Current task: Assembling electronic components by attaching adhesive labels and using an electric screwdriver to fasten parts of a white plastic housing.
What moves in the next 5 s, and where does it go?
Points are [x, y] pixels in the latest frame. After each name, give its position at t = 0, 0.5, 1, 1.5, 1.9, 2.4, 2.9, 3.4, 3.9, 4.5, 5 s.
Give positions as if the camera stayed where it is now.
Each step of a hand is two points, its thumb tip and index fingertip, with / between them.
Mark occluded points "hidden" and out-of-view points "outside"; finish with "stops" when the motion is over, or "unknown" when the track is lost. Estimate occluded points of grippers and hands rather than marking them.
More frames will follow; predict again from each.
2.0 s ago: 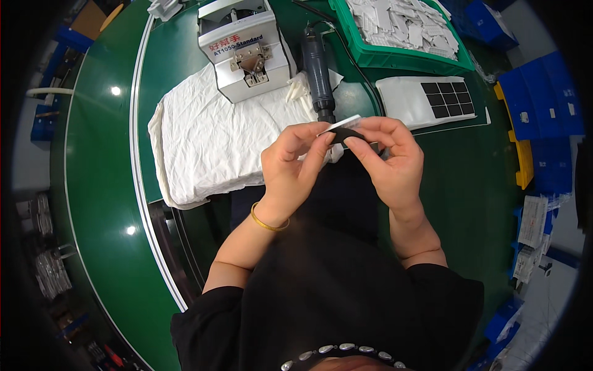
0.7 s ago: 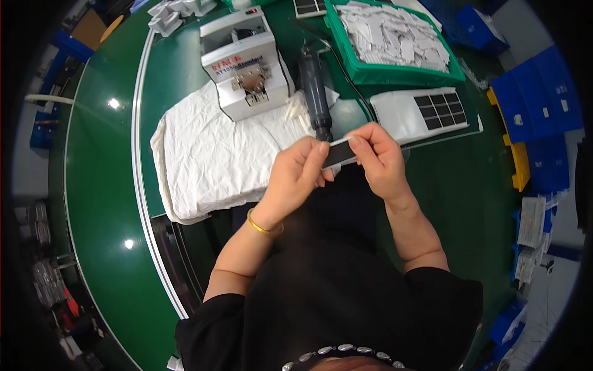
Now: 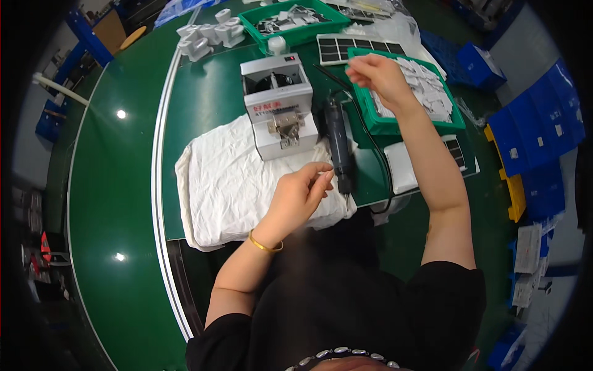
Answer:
white plastic cover: hidden hidden hidden hidden hidden hidden [359, 159] [358, 178] [365, 181] [367, 182] [357, 173]
black adhesive pad: [428, 148] [428, 148] [432, 143] [436, 139] [437, 127] [406, 69] [378, 134] [381, 170] [371, 190] [371, 191] [362, 183]
left hand: [329, 176]/[329, 171] [409, 179]/[410, 165] [421, 179]/[415, 147] [412, 174]/[405, 139] [410, 173]/[410, 149] [396, 205]/[399, 180] [356, 169]/[349, 154] [353, 194]/[344, 169] [359, 201]/[351, 179] [364, 204]/[355, 181] [342, 187]/[339, 177]
right hand: [353, 61]/[348, 63] [434, 155]/[436, 151] [431, 148]/[433, 142] [442, 140]/[445, 130] [441, 132]/[443, 125] [388, 97]/[405, 69] [377, 163]/[381, 139] [381, 191]/[392, 165] [373, 190]/[389, 167] [373, 192]/[388, 172] [371, 183]/[376, 170]

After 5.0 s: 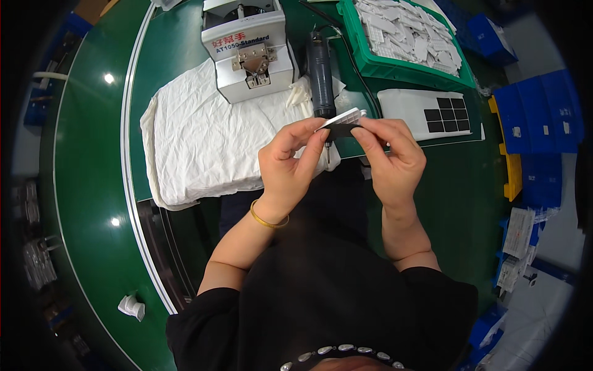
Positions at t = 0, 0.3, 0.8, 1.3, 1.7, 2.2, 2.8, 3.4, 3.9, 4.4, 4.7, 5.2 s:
white plastic cover: [341, 119] [343, 123] [337, 131] [300, 0] hidden hidden hidden hidden hidden hidden hidden hidden
black adhesive pad: [343, 131] [343, 129] [338, 131] [299, 6] hidden hidden hidden hidden hidden hidden hidden hidden
white plastic cover: hidden hidden hidden hidden hidden hidden hidden hidden hidden [407, 43] [350, 104] [291, 132]
black adhesive pad: [433, 115] [433, 115] [433, 115] [433, 115] [433, 115] [433, 115] [435, 114] [455, 49] [382, 4] [420, 15] [349, 82] [282, 132]
black adhesive pad: [444, 103] [444, 103] [444, 103] [444, 103] [444, 103] [444, 103] [444, 103] [430, 103] hidden hidden hidden [433, 103]
left hand: [322, 136]/[318, 124] [323, 140]/[320, 127] [329, 136]/[326, 120] [313, 151]/[309, 119] [346, 148]/[344, 124] [398, 131]/[406, 117] [393, 129]/[402, 108] [396, 133]/[404, 106] [398, 132]/[408, 114] [387, 87]/[380, 58] [343, 116]/[343, 96] [289, 150]/[279, 121]
right hand: [358, 133]/[365, 117] [359, 127]/[380, 113] [355, 123]/[350, 120] [330, 7]/[320, 15] [398, 31]/[391, 32] [436, 119]/[437, 108] [439, 115]/[442, 110] [461, 55]/[460, 52] [385, 40]/[391, 12] [413, 52]/[429, 34] [364, 110]/[382, 82] [321, 132]/[344, 94]

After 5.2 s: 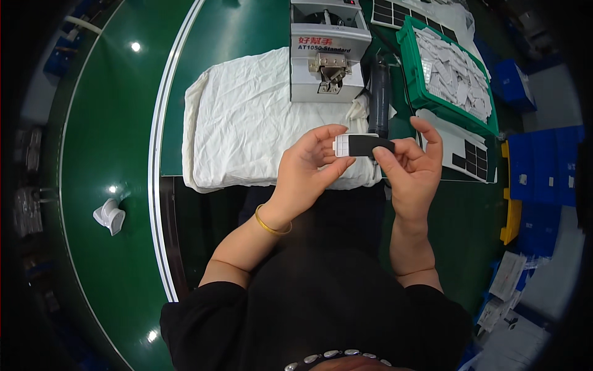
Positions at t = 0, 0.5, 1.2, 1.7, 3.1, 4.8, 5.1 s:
white plastic cover: [354, 145] [356, 146] [359, 143] [351, 136] [323, 99] hidden hidden
black adhesive pad: [371, 146] [360, 153] [358, 151] [351, 142] [324, 103] hidden hidden
left hand: [349, 161]/[344, 131] [347, 166]/[341, 135] [345, 159]/[341, 139] [337, 151]/[332, 136] [309, 131]/[305, 100] [327, 174]/[305, 112] [327, 184]/[310, 120]
right hand: [381, 151]/[407, 123] [366, 159]/[391, 134] [365, 160]/[383, 141] [368, 143]/[386, 128] [349, 103]/[351, 102] [333, 143]/[329, 124] [377, 106]/[390, 94]

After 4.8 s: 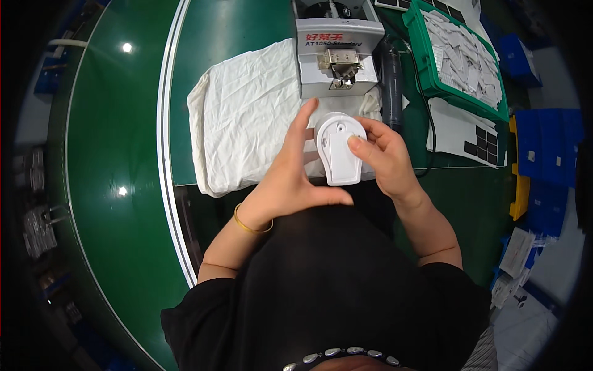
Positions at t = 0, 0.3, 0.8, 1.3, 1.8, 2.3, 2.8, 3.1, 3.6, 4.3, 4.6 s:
electric screwdriver: [391, 88] [393, 95] [412, 93] [430, 40] [379, 26] [449, 137] [442, 152] [432, 154] [432, 145] [406, 63] [400, 74]
white plastic housing: [341, 148] [340, 157] [353, 169] [355, 170] [357, 169] [358, 169] [359, 168] [359, 169] [360, 169] [350, 160] [296, 140]
left hand: [347, 177]/[321, 113] [345, 182]/[325, 121] [351, 192]/[361, 157] [349, 191]/[365, 167] [349, 192]/[366, 167] [350, 191]/[365, 169] [351, 191]/[365, 168] [350, 191]/[363, 168] [353, 190]/[365, 168] [353, 188]/[335, 125] [261, 118]/[308, 106]
right hand: [351, 143]/[344, 120] [391, 97]/[403, 83] [405, 84]/[407, 84] [433, 12]/outside [347, 0]/outside [423, 130]/[438, 65] [401, 154]/[432, 98] [400, 148]/[424, 98] [393, 146]/[424, 94] [389, 57]/[394, 53] [389, 61]/[403, 48]

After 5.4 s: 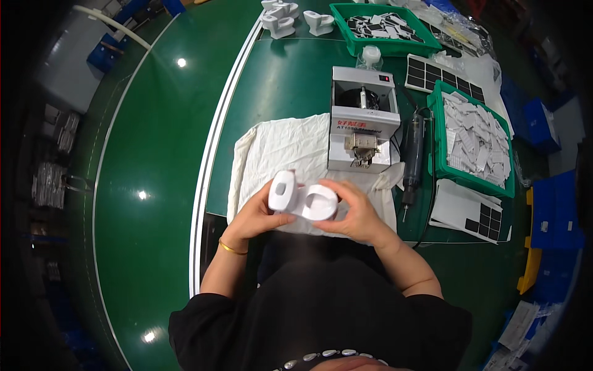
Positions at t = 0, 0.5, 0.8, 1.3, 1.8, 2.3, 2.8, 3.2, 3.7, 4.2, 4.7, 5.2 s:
white plastic cover: hidden hidden hidden hidden hidden hidden hidden [445, 182] [401, 211] [407, 216] [410, 214] [406, 203]
black adhesive pad: [472, 225] [472, 225] [472, 225] [472, 225] [471, 227] [513, 187] [500, 174] [482, 159] [441, 222] [415, 229] [415, 226] [409, 215]
white plastic housing: [302, 198] [277, 70] [273, 29] [331, 29] [331, 29] [331, 29] hidden hidden hidden hidden hidden hidden
left hand: [294, 220]/[295, 179] [283, 78]/[270, 71] [281, 44]/[267, 40] [412, 147]/[435, 134] [448, 225]/[461, 213] [451, 221]/[464, 207] [453, 228]/[465, 204] [431, 196]/[433, 167] [393, 226]/[394, 197] [397, 231]/[400, 206] [398, 232]/[401, 203] [393, 213]/[393, 197]
right hand: [320, 224]/[324, 180] [352, 219]/[357, 194] [403, 212]/[407, 199] [474, 228]/[477, 224] [469, 229]/[472, 224] [505, 189]/[513, 182] [491, 157]/[510, 146] [458, 185]/[481, 164] [445, 218]/[453, 207] [415, 228]/[436, 208] [414, 225]/[436, 206] [411, 221]/[427, 205]

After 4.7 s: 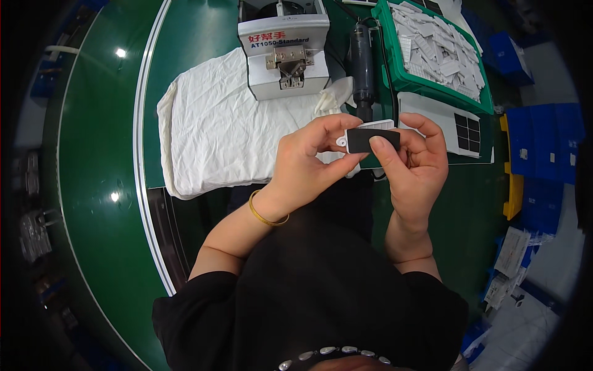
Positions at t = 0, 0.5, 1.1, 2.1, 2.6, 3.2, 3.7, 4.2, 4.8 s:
white plastic cover: [367, 132] [359, 118] [357, 120] outside hidden hidden hidden hidden hidden
black adhesive pad: [372, 140] [360, 129] [361, 126] outside hidden hidden hidden hidden hidden
black adhesive pad: [461, 121] [461, 121] [461, 121] [461, 121] [461, 121] [461, 121] [469, 123] [485, 65] [441, 27]
left hand: [357, 156]/[352, 118] [344, 133]/[340, 113] [336, 136]/[336, 119] [339, 122]/[336, 99] [393, 144]/[393, 125] [432, 139]/[440, 121] [428, 141]/[435, 114] [435, 148]/[448, 122] [396, 127]/[396, 104]
right hand: [375, 143]/[400, 117] [371, 140]/[388, 117] [376, 126]/[396, 122] outside [473, 105]/[470, 103] [444, 125]/[452, 116] [465, 132]/[467, 129] [463, 81]/[487, 62] [428, 68]/[445, 42]

